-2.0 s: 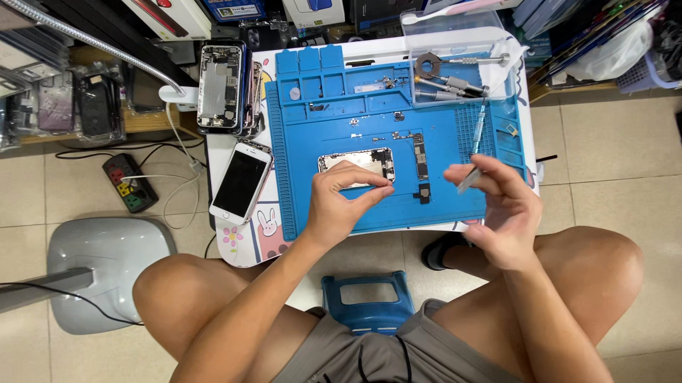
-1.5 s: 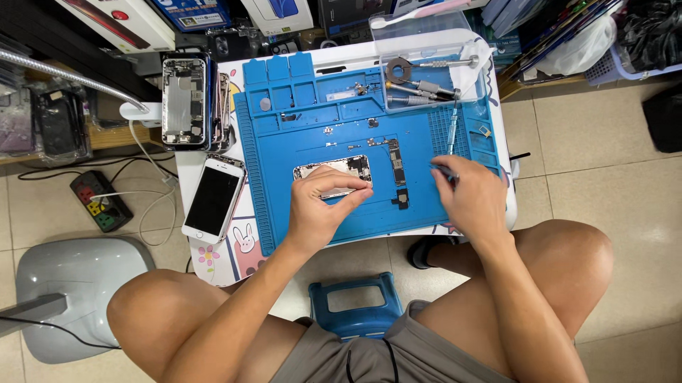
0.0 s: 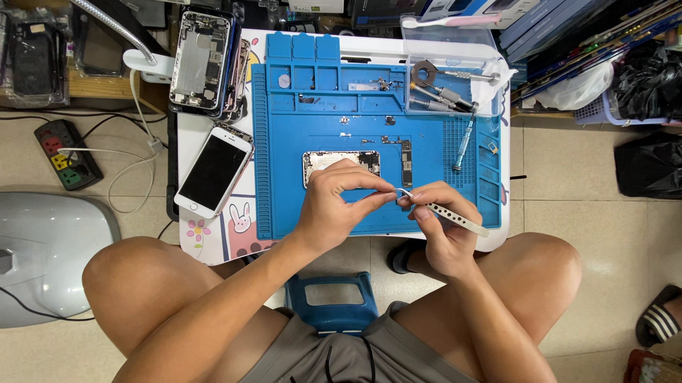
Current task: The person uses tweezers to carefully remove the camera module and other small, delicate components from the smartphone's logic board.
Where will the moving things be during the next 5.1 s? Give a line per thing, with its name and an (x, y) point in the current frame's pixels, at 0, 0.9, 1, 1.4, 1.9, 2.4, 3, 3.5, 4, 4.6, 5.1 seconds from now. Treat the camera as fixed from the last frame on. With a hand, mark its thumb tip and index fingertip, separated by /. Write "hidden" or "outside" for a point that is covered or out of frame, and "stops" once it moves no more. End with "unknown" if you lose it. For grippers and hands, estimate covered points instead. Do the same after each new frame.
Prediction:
metal tweezers: (448, 213) (406, 226) (398, 225) (402, 222) (400, 222) (430, 216) (444, 183) (440, 155) stops
light blue precision screwdriver: (465, 144) (465, 144) (465, 144) (465, 144) (465, 144) (465, 144) (465, 144) (467, 138) (437, 164) (400, 173) (400, 174)
left hand: (392, 192)/(395, 188) (360, 196)/(364, 175) (358, 196)/(362, 178) (354, 189)/(358, 177) (354, 188)/(358, 179) (352, 190)/(358, 179) (365, 188)/(369, 171) (368, 187)/(368, 172) stops
right hand: (415, 205)/(411, 203) (384, 218)/(386, 214) (381, 217)/(380, 212) (382, 213)/(380, 210) (381, 212)/(379, 208) (402, 205)/(404, 199) (437, 187)/(439, 166) (463, 151)/(472, 146) (432, 153)/(430, 160) (393, 166)/(395, 170) (392, 167)/(395, 171)

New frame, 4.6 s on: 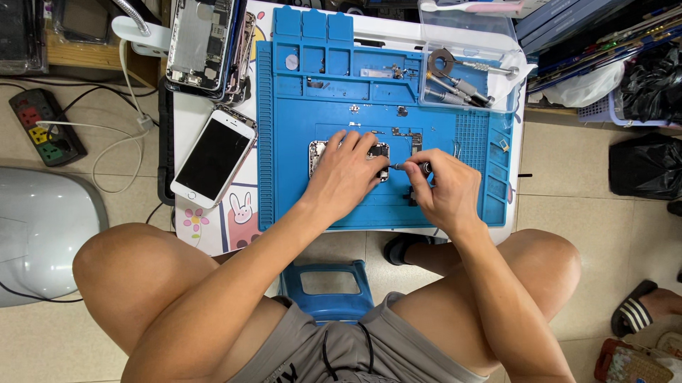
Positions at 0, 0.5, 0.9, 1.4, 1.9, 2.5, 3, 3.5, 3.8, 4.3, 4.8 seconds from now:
light blue precision screwdriver: (413, 167) (414, 169) (412, 170) (394, 168) (394, 170) (398, 173) (411, 172) (414, 172) (415, 172) (431, 172) (464, 166)
left hand: (375, 180)/(379, 166) (375, 180)/(378, 168) (374, 180)/(378, 167) (373, 180)/(378, 159) (372, 179)/(376, 160) (374, 180)/(373, 164) (374, 179)/(375, 163) (374, 179)/(374, 163) (374, 179)/(375, 161) (376, 179)/(377, 158) (401, 165)/(403, 158)
right hand: (408, 161)/(409, 165) (408, 161)/(409, 165) (405, 164)/(406, 167) (402, 157)/(398, 152) (402, 162)/(399, 152) (397, 166)/(399, 153) (403, 167)/(403, 155) (402, 168)/(405, 157) (402, 170)/(405, 158) (413, 167)/(421, 156) (446, 153)/(454, 151)

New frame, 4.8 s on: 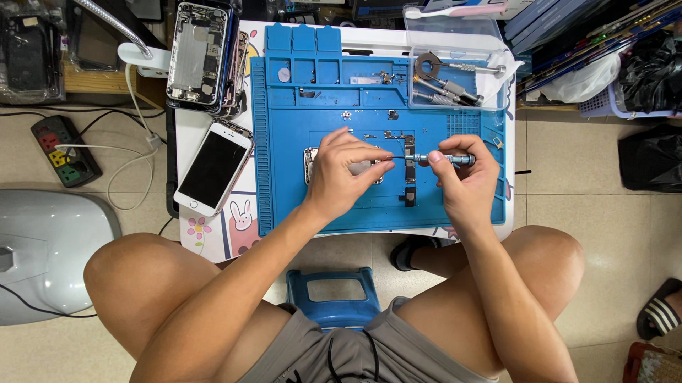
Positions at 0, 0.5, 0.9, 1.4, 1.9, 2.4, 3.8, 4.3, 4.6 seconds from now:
metal tweezers: (445, 150) (445, 150) (445, 150) (445, 150) (453, 150) (466, 179) (464, 194) (468, 187) (462, 178)
light blue precision screwdriver: (441, 159) (445, 158) (477, 139) (475, 123) (474, 135) stops
left hand: (391, 166)/(392, 159) (385, 161)/(387, 156) (384, 165)/(385, 163) (374, 169)/(378, 167) (380, 173)/(385, 173) (386, 182)/(393, 181) (399, 184)/(400, 186) (402, 188)/(406, 189) (400, 186)/(404, 193)
right hand: (434, 151)/(442, 149) (439, 151)/(446, 149) (475, 132)/(484, 139) (475, 129)/(484, 128) (448, 157)/(455, 167) (462, 158)/(480, 144) (416, 187)/(418, 190) stops

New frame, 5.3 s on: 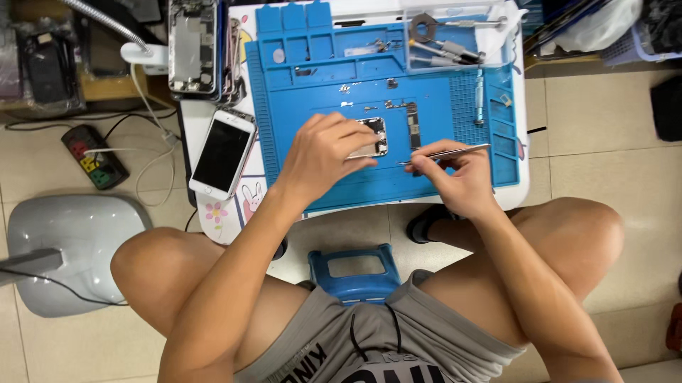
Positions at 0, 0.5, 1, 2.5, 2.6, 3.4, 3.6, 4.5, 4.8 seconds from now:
metal tweezers: (448, 153) (408, 179) (399, 177) (402, 160) (401, 158) stops
left hand: (375, 157)/(373, 142) (354, 155)/(355, 139) (355, 155)/(356, 139) (357, 156)/(367, 137) (357, 156)/(369, 137) (357, 156)/(367, 137) (356, 156)/(367, 137) (362, 157)/(371, 136) (364, 158)/(370, 137)
right hand: (410, 158)/(409, 157) (383, 177)/(379, 174) (379, 173)/(374, 170) (387, 147)/(381, 145) (388, 146)/(383, 144) (385, 146)/(383, 144) stops

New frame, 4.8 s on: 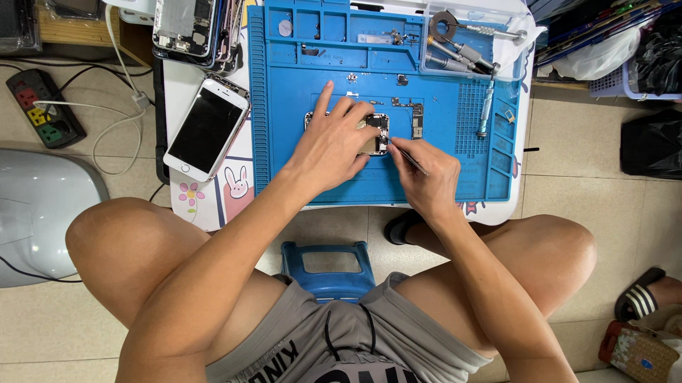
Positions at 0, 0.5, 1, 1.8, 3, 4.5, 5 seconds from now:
metal tweezers: (409, 159) (406, 157) (421, 168) (475, 154) (385, 165) (532, 124) (468, 143)
tiny metal phone part: hidden hidden (393, 128) hidden hidden (369, 166) (369, 166)
left hand: (365, 157)/(375, 135) (366, 158)/(376, 133) (390, 136)/(389, 132) (379, 136)/(380, 132) (358, 154)/(355, 156) (363, 158)/(367, 153) (358, 156)/(365, 144)
right hand: (392, 143)/(389, 142) (390, 142)/(388, 141) (402, 145)/(398, 142) (456, 136)/(437, 132) (389, 168)/(384, 163) (527, 111)/(488, 126) (463, 133)/(459, 122)

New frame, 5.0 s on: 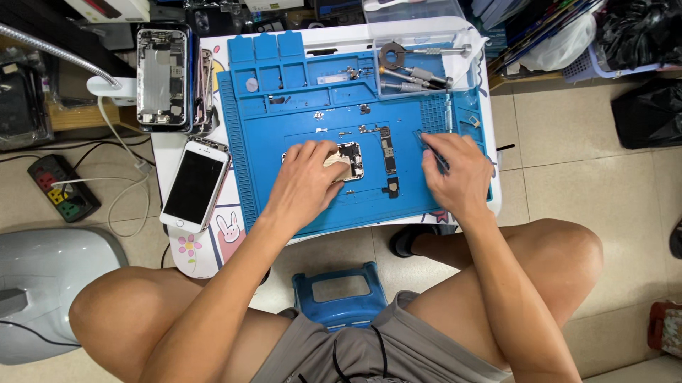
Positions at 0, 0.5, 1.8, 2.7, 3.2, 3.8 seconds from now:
metal tweezers: (436, 155) (418, 144) (418, 144) (418, 144) (418, 144) hidden
light blue precision screwdriver: (449, 113) (449, 113) (387, 152) (374, 160) (370, 164) (363, 168)
right hand: (428, 148)/(422, 138) (426, 158)/(429, 143) (377, 152)/(382, 153) (362, 161)/(366, 163) (368, 155)/(380, 160) (369, 159)/(362, 151)

